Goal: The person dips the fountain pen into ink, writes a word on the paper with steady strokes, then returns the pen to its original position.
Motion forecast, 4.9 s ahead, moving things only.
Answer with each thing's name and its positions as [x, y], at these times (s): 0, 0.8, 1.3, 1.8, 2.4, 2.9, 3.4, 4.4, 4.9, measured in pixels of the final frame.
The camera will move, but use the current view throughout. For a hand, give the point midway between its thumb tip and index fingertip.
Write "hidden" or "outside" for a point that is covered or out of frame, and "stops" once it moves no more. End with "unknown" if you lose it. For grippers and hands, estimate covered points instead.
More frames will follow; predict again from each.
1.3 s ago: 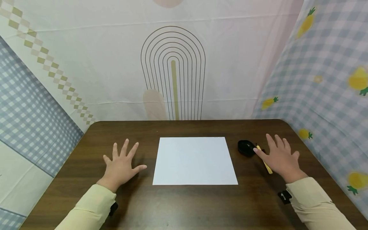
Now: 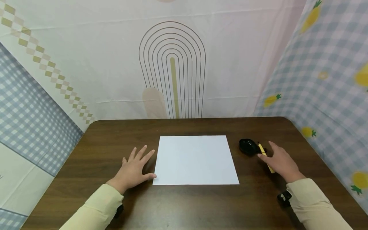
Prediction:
yellow fountain pen: [265, 157] [265, 157] [266, 158] [266, 158] [266, 158] [266, 158] [267, 157] [263, 150] [259, 149]
right hand: [265, 149] [268, 153] [268, 156] [268, 159] [268, 161] [269, 161] [270, 160] [268, 156] [265, 157]

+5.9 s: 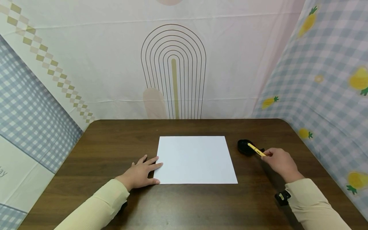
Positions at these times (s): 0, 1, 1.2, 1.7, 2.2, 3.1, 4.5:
yellow fountain pen: [257, 151] [256, 151] [256, 151] [257, 149] [257, 147] [256, 142] [252, 140]
right hand: [264, 157] [262, 154] [262, 154] [261, 151] [260, 146] [257, 139] [252, 139]

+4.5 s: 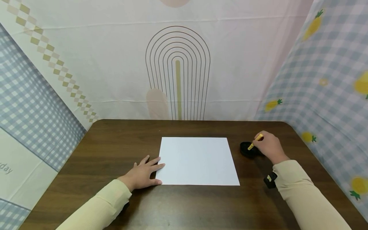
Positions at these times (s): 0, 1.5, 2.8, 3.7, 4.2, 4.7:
yellow fountain pen: [255, 142] [256, 143] [259, 141] [248, 139] [239, 139] [230, 139]
right hand: [255, 141] [254, 143] [257, 140] [246, 138] [238, 138] [229, 138]

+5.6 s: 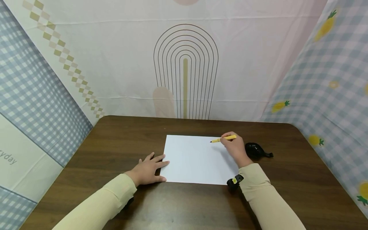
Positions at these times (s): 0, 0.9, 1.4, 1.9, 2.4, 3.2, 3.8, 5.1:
yellow fountain pen: [224, 139] [213, 140] [208, 141] [205, 142] [202, 142] [199, 144] [200, 144] [210, 143]
right hand: [222, 138] [212, 139] [207, 141] [204, 141] [201, 142] [199, 143] [200, 144] [209, 143]

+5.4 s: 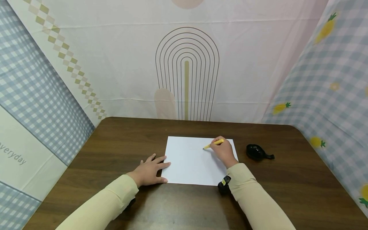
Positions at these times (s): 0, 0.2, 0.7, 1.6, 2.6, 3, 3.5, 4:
yellow fountain pen: [214, 144] [215, 144] [218, 144] [225, 145] [226, 144] [222, 142] [217, 140] [214, 139]
right hand: [213, 144] [214, 144] [218, 144] [224, 144] [225, 143] [221, 141] [217, 139] [213, 138]

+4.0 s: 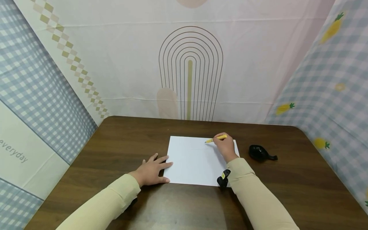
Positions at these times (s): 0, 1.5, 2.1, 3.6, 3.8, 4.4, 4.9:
yellow fountain pen: [216, 139] [217, 141] [217, 143] [215, 149] [215, 150] [214, 151] [213, 153]
right hand: [216, 138] [217, 140] [217, 142] [216, 149] [215, 150] [214, 151] [213, 153]

